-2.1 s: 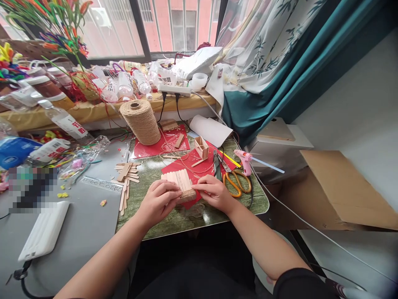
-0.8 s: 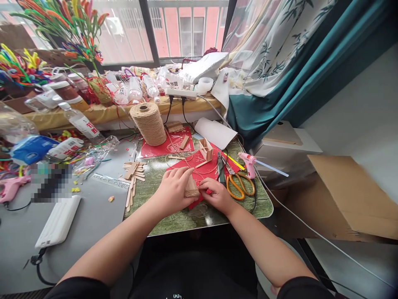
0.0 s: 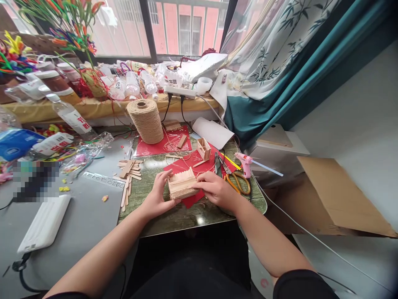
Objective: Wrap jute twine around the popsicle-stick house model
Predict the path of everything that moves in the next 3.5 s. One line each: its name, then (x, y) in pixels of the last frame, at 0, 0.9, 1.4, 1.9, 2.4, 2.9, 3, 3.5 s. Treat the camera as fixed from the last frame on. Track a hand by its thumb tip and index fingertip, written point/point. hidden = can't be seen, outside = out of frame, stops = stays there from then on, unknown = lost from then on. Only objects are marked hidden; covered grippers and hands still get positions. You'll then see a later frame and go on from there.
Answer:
popsicle-stick house model: (182, 184) (188, 183) (190, 183) (189, 182) (183, 183) (177, 184) (178, 184) (182, 181)
jute twine strand: (195, 184) (200, 183) (203, 184) (201, 185) (196, 185) (191, 186) stops
left hand: (179, 199)/(172, 171) (196, 195)/(195, 172) (196, 193)/(195, 174) (193, 194)/(193, 175) (175, 198)/(172, 181) (170, 200)/(166, 181) (174, 199)/(165, 174) (185, 194)/(193, 173)
right hand: (203, 188)/(191, 188) (203, 186)/(197, 185) (207, 187)/(202, 186) (203, 188)/(198, 187) (200, 189)/(189, 189) (196, 189)/(188, 188) stops

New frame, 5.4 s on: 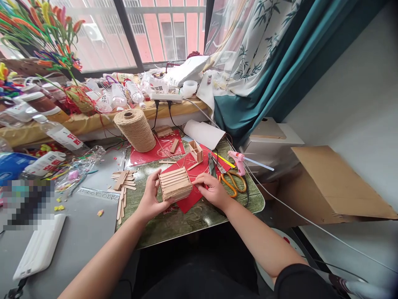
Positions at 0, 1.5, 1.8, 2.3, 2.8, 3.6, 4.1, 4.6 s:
jute twine strand: (194, 183) (193, 183) (188, 185) (186, 186) (187, 185) (194, 184) stops
left hand: (174, 197)/(160, 170) (181, 195)/(172, 162) (175, 199)/(164, 171) (166, 200)/(156, 174) (187, 195)/(179, 163) (177, 195)/(167, 168) (174, 196)/(162, 171) unknown
right hand: (197, 185)/(192, 185) (195, 185)/(190, 183) (192, 187)/(185, 187) (190, 188)/(184, 188) (189, 188)/(185, 188) (194, 186)/(192, 185) stops

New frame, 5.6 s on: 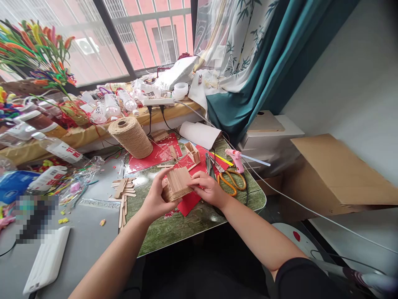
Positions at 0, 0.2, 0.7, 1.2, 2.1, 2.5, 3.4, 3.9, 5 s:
popsicle-stick house model: (177, 184) (175, 186) (167, 191) (171, 189) (174, 185) (171, 191) (175, 188) (175, 183) (170, 188)
left hand: (181, 199)/(172, 169) (178, 201)/(165, 174) (169, 207)/(157, 182) (176, 206)/(168, 172) (176, 201)/(162, 175) (167, 204)/(158, 181) (181, 198)/(177, 172) (179, 195)/(165, 171) (169, 201)/(160, 175)
right hand: (193, 187)/(187, 186) (194, 186)/(188, 184) (191, 188)/(186, 189) (188, 191)/(184, 192) (192, 186)/(188, 186) (188, 186)/(187, 188) (187, 192)/(185, 193) (192, 187)/(187, 185) (188, 189)/(187, 190)

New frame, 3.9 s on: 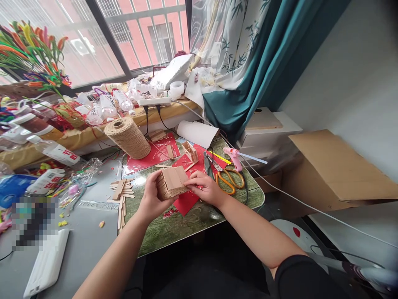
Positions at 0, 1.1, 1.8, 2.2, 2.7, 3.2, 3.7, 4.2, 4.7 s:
popsicle-stick house model: (172, 183) (167, 189) (170, 188) (170, 188) (172, 188) (176, 187) (174, 186) (172, 184) (168, 187)
left hand: (176, 195)/(161, 171) (167, 202)/(156, 176) (172, 201)/(165, 175) (172, 203)/(157, 176) (171, 202)/(160, 178) (184, 196)/(180, 174) (180, 196)/(174, 173) (173, 200)/(159, 175) (167, 209)/(149, 181)

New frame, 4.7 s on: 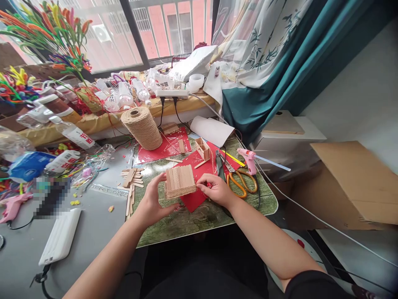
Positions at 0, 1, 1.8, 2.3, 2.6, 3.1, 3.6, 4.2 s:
jute twine strand: (197, 184) (199, 183) (204, 179) (201, 180) (200, 183) (196, 188) (203, 181) (204, 182)
left hand: (177, 203)/(162, 173) (184, 194)/(176, 163) unknown
right hand: (198, 185)/(197, 188) (200, 185)/(197, 186) (203, 179)/(203, 181) (200, 182)/(201, 183) (199, 186)/(199, 186) (197, 190)/(196, 191) (203, 183)/(202, 182) (204, 184)/(204, 184)

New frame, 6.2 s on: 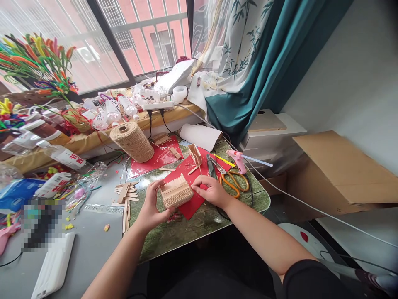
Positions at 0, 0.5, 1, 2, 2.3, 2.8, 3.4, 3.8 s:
left hand: (173, 205)/(163, 181) (186, 198)/(186, 180) (182, 197)/(190, 186) (182, 198)/(189, 185) (183, 197)/(190, 185) (182, 198)/(189, 184) (184, 198)/(184, 178) (185, 199)/(182, 183)
right hand: (194, 188)/(193, 189) (194, 188)/(192, 189) (195, 186)/(194, 186) (193, 193)/(189, 188) (193, 189)/(192, 190) (195, 188)/(189, 182) (195, 188)/(190, 188) (196, 188)/(191, 188)

